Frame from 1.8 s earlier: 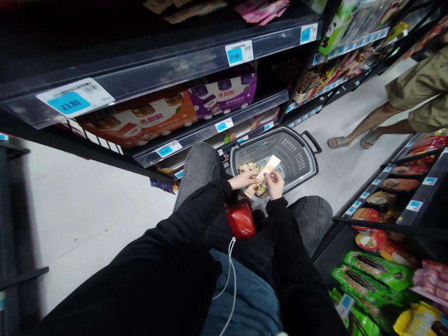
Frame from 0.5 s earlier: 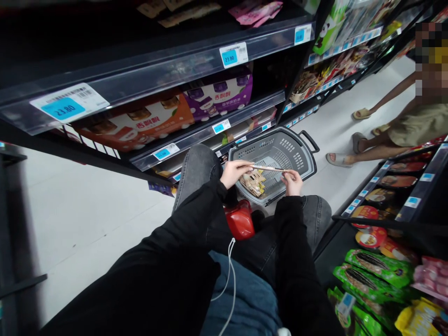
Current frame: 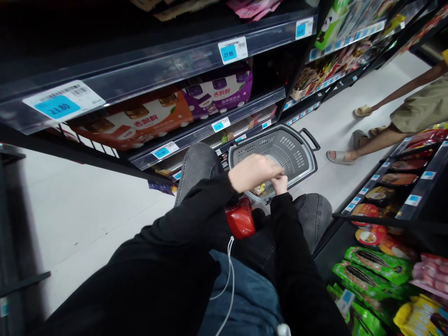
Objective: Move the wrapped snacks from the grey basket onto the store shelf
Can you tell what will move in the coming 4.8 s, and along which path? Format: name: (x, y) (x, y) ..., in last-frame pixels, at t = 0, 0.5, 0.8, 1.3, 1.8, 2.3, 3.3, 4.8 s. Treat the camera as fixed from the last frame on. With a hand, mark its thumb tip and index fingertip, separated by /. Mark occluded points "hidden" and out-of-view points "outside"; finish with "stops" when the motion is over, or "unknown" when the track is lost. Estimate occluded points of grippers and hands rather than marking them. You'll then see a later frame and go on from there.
beige wrapped snack stick: (279, 175) (266, 161) (261, 182) (253, 188) hidden hidden hidden hidden
beige wrapped snack stick: (183, 8) (183, 8) (183, 8) (183, 8) (199, 66) (255, 169) (251, 176) (261, 176)
left hand: (273, 179)/(278, 179) (245, 153)/(247, 151) (204, 66)/(208, 68) (164, 10)/(162, 5) (184, 41)/(189, 62) (243, 162)/(242, 165) (247, 177)/(246, 175) (246, 180)/(252, 174)
right hand: (268, 175)/(270, 173) (284, 172)/(285, 174) (265, 179)/(266, 183) (256, 191)/(255, 192) (258, 176)/(257, 176) (278, 174)/(278, 167) (271, 171)/(270, 171) (284, 171)/(282, 170)

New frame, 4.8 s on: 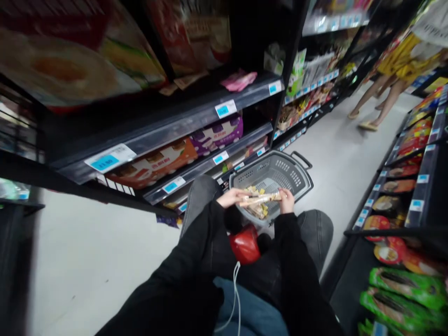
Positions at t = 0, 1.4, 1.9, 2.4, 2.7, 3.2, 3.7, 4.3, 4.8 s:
beige wrapped snack stick: (260, 199) (247, 185) (260, 196) (255, 205) (256, 207) (256, 206) (266, 198) (261, 193) (261, 205)
left hand: (246, 204)/(252, 198) (250, 192)/(247, 188) (253, 206)/(256, 201) (255, 212)/(249, 211) unknown
right hand: (280, 191)/(279, 191) (244, 203)/(244, 198) (259, 194)/(261, 192) (271, 194)/(272, 194) (271, 197)/(273, 195) (271, 195)/(273, 195) (283, 194)/(283, 192) (275, 198)/(276, 191) (273, 197)/(275, 191)

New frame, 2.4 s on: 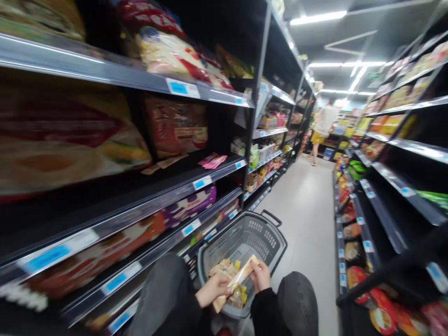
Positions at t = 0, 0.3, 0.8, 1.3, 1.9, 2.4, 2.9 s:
beige wrapped snack stick: (236, 281) (237, 284) (237, 283) (247, 268) (241, 263) (243, 279) (243, 281)
right hand: (252, 261)/(252, 261) (252, 265)/(254, 263) (252, 263)/(254, 262) (263, 257)/(263, 255) (256, 265)/(257, 256) (254, 265)/(255, 257) (256, 258)/(254, 261)

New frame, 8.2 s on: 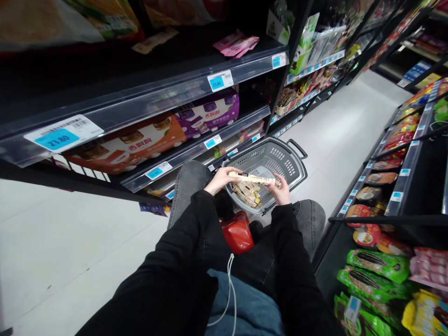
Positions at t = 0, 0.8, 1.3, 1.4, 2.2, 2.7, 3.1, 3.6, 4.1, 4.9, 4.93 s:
beige wrapped snack stick: (255, 178) (255, 182) (254, 181) (254, 183) (254, 189) (250, 195) (252, 195) (257, 193) (254, 179) (242, 167) (242, 167)
left hand: (241, 181)/(242, 173) (243, 176)/(243, 176) (244, 177)/(245, 172) (246, 182)/(247, 176) (252, 189)/(256, 188) (249, 197)/(256, 195) (253, 195)/(257, 194) (246, 207)/(261, 194) (241, 171)/(238, 169) (251, 179)/(250, 176) (251, 179)/(249, 175)
right hand: (269, 184)/(272, 175) (271, 182)/(270, 183) (269, 181)/(268, 182) (269, 181)/(268, 183) (264, 185)/(262, 186) (267, 183)/(265, 186) (268, 183)/(267, 179) (273, 180)/(271, 178) (271, 183)/(271, 182) (245, 191)/(245, 189) (244, 191)/(244, 189)

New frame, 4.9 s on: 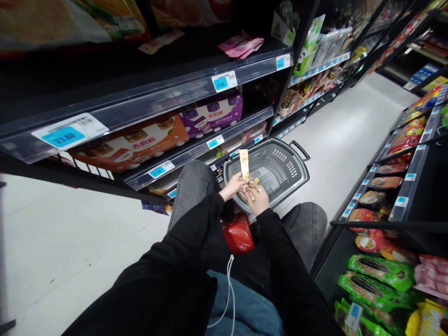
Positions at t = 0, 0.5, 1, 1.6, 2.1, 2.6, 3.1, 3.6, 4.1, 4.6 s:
beige wrapped snack stick: (244, 168) (260, 184) (260, 194) (266, 181) (265, 179) (264, 179) (261, 179) (259, 183) (259, 192) (264, 189)
left hand: (253, 180)/(251, 176) (255, 198)/(254, 196) (255, 203)/(258, 199) (254, 188)/(253, 179) (253, 184)/(253, 175) (252, 181)/(250, 176) (252, 179)/(244, 179) (249, 176)/(249, 176) (250, 205)/(247, 201) (253, 200)/(251, 197)
right hand: (246, 192)/(246, 190) (257, 188)/(259, 186) (268, 184)/(269, 184) (278, 181)/(280, 179) (278, 181)/(279, 180) (276, 181)/(278, 181) (272, 181)/(273, 181) (269, 183)/(271, 182) (269, 183)/(272, 182) (276, 181)/(277, 183)

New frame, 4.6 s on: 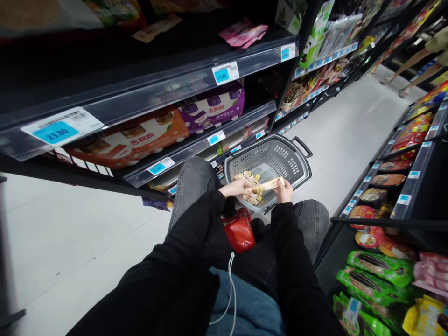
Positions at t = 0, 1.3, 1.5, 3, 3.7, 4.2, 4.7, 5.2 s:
beige wrapped snack stick: (265, 187) (267, 188) (267, 190) (252, 190) (249, 197) hidden hidden hidden
beige wrapped snack stick: (157, 28) (157, 28) (157, 28) (157, 28) (153, 24) (141, 11) (254, 158) (257, 184)
left hand: (255, 198)/(252, 194) (254, 202)/(254, 196) (258, 199)/(263, 205) (247, 185)/(250, 183) (157, 43)/(151, 33) (137, 18)/(136, 11) (245, 163)/(247, 159) (251, 185)/(254, 183)
right hand: (278, 179)/(279, 180) (282, 179)/(285, 177) (285, 179)/(288, 176) (252, 192)/(252, 190) (249, 201)/(248, 202) (250, 201)/(249, 201) (257, 186)/(256, 186) (269, 183)/(270, 179)

